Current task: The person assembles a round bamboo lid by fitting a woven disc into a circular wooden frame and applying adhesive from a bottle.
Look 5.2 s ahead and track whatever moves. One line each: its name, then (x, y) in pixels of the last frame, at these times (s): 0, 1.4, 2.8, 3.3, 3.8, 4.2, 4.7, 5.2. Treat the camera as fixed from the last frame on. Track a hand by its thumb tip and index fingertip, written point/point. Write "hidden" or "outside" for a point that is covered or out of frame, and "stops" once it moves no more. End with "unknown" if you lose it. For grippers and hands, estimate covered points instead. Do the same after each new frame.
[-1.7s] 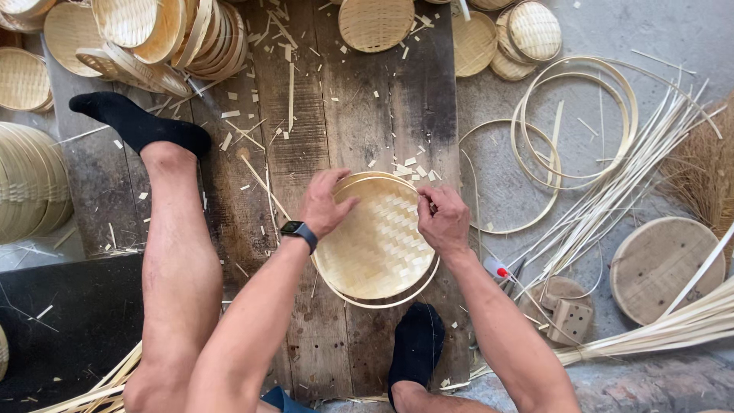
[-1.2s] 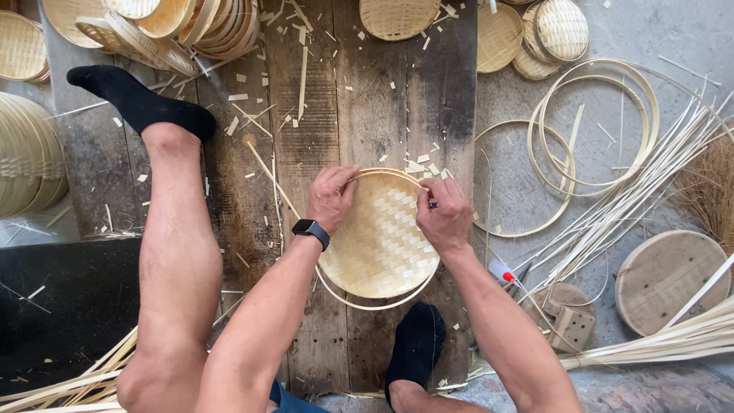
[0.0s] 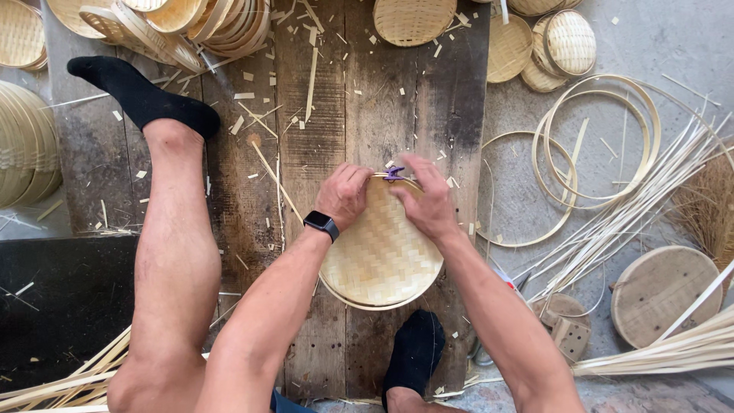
woven bamboo disc: (380, 241) (382, 233) (380, 218) (380, 216) (380, 215) (383, 221) stops
thin bamboo hoop: (380, 243) (381, 234) (380, 218) (380, 216) (380, 215) (383, 221) stops
small purple clip: (393, 173) (322, 181) stops
left hand: (365, 180)/(371, 170) (355, 295)/(341, 287) (352, 282)/(347, 276) (358, 280)/(350, 271) (358, 287)/(341, 270) (360, 286)/(342, 272) (364, 287)/(344, 273) (367, 288)/(345, 276)
right hand: (394, 189)/(405, 159) (396, 303)/(401, 293) (391, 287)/(393, 281) (393, 291)/(391, 283) (419, 213)/(433, 201) (385, 156)/(411, 165) (346, 167)/(370, 162) (404, 168)/(419, 174)

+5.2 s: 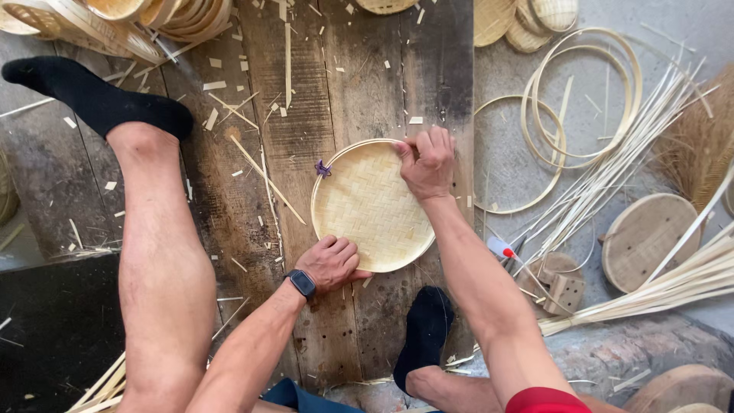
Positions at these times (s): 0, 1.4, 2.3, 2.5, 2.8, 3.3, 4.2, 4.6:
woven bamboo disc: (376, 206) (366, 200) (364, 194) (371, 196) (368, 195) (362, 180) stops
thin bamboo hoop: (376, 206) (366, 200) (364, 194) (371, 196) (368, 195) (363, 182) stops
left hand: (370, 273)/(345, 265) (371, 270)/(350, 267) (371, 268)/(349, 262) (360, 271)/(349, 260) (357, 265)/(341, 255) (360, 256)/(346, 250) (354, 250)/(344, 246) (347, 255)/(340, 250)
right hand: (393, 144)/(409, 148) (430, 284)/(432, 270) (386, 273)/(391, 258) (399, 268)/(397, 265) (332, 202)/(303, 170) (339, 214)/(339, 187) (372, 257)/(375, 251) (382, 254)/(381, 250)

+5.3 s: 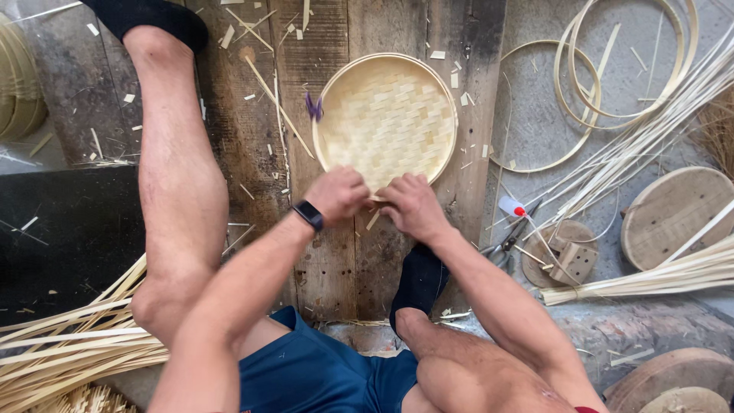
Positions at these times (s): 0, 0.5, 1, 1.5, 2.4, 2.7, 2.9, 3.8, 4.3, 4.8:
left hand: (370, 200)/(364, 194) (366, 201)/(357, 195) (367, 200)/(357, 195) (355, 201)/(367, 194) (360, 198)/(360, 190) (360, 197)/(360, 192) (362, 199)/(357, 196) (360, 193)/(361, 193) (360, 203)/(358, 195) (344, 198)/(346, 191)
right hand: (387, 212)/(385, 197) (381, 206)/(380, 201) (385, 205)/(386, 198) (389, 201)/(389, 198) (372, 200)/(376, 193) (372, 198)/(379, 193) (372, 199)/(379, 193) (385, 202)/(375, 194) (379, 209)/(371, 200) (372, 200)/(369, 193)

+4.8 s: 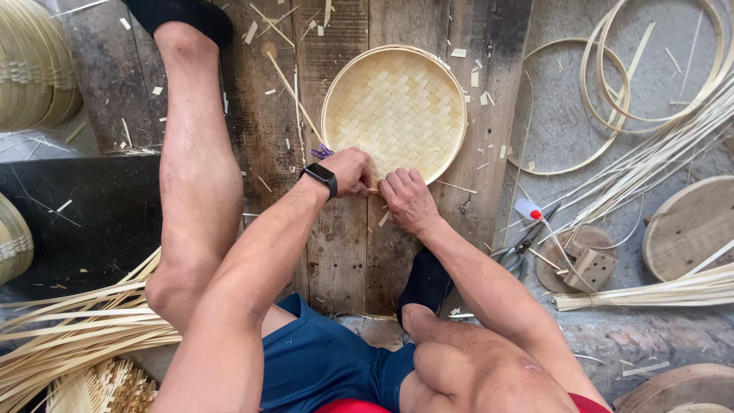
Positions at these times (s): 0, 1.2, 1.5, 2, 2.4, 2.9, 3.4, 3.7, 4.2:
woven bamboo disc: (393, 118) (397, 115) (395, 123) (401, 127) (418, 137) (420, 172) (406, 142) (407, 146) (406, 137)
thin bamboo hoop: (393, 118) (397, 115) (395, 123) (401, 127) (418, 137) (420, 172) (406, 142) (407, 146) (406, 137)
left hand: (362, 191)/(364, 184) (392, 202)/(379, 192) (392, 199)/(382, 191) (395, 206)/(385, 199) (405, 217)/(398, 207) (410, 241)/(397, 231) (363, 186)/(352, 197) (361, 185)/(352, 198) (388, 200)/(378, 217)
right hand: (390, 194)/(387, 187) (420, 193)/(426, 183) (418, 196)/(427, 181) (416, 205)/(432, 193) (425, 217)/(437, 205) (430, 238)/(451, 230) (392, 218)/(406, 214) (395, 221)/(404, 216) (447, 192)/(459, 204)

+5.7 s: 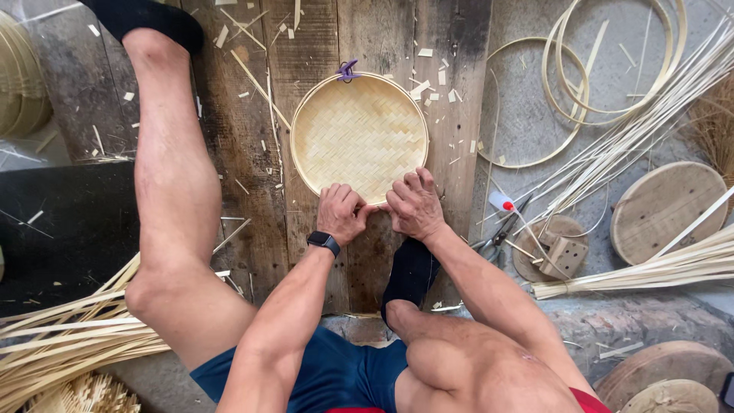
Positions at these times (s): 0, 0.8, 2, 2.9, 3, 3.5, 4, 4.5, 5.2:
woven bamboo disc: (359, 140) (350, 135) (352, 146) (353, 155) (357, 162) outside hidden hidden outside
thin bamboo hoop: (359, 140) (350, 135) (352, 146) (353, 155) (357, 162) outside hidden hidden outside
small purple clip: (346, 71) (416, 151) (435, 168) (437, 158) (429, 161) outside (493, 212) hidden hidden
woven bamboo disc: hidden hidden hidden hidden hidden hidden outside outside (217, 45)
left hand: (374, 209)/(361, 209) (352, 209)/(352, 200) (352, 201)/(340, 193) (299, 181)/(284, 162) (300, 185)/(292, 168) (242, 187)/(243, 172) outside outside (231, 175)/(243, 155)
right hand: (385, 208)/(393, 201) (419, 162)/(409, 128) (405, 181)/(424, 175) (416, 158)/(430, 154) (411, 159)/(427, 154) outside (473, 204)/(474, 205) (392, 244)/(399, 240) (572, 154)/(570, 155)

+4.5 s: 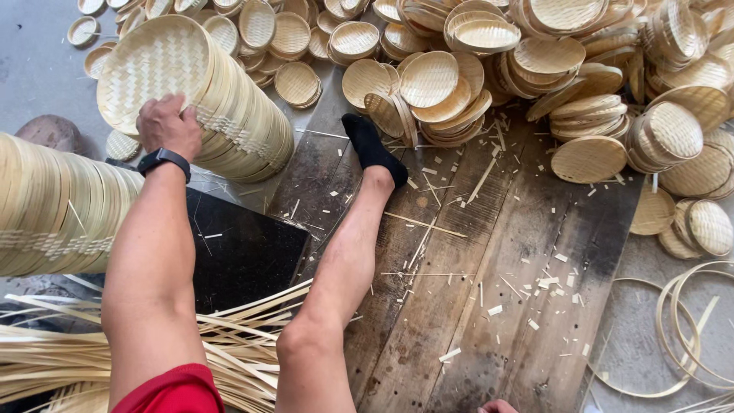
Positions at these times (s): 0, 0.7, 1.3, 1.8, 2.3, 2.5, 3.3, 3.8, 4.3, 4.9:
small purple clip: hidden hidden hidden hidden hidden hidden (604, 322) (556, 282) (543, 280) (543, 280)
woven bamboo disc: (153, 76) (451, 191) (526, 333) (527, 338) (518, 335) (517, 332) (525, 332) (520, 334) (519, 328) (504, 333)
thin bamboo hoop: (717, 325) (717, 325) outside (532, 357) (524, 339) (524, 336) (532, 336) (528, 337) (526, 334) (524, 340)
left hand: (190, 111)/(179, 96) (403, 264)/(419, 256) (498, 402)/(510, 397) (517, 270)/(511, 259) (520, 280)/(528, 273) (521, 279)/(528, 273) (521, 276)/(531, 276) (524, 282)/(534, 278) (526, 280)/(536, 269) (464, 375)/(466, 358)
right hand: (469, 383)/(475, 383) (664, 376)/(660, 376) (714, 365)/(710, 368) (594, 350)/(597, 338) (583, 338)/(586, 322) (581, 339)/(586, 323) (589, 319)/(593, 313) (553, 284)/(557, 277) (543, 356)/(556, 340) (511, 408)/(523, 404)

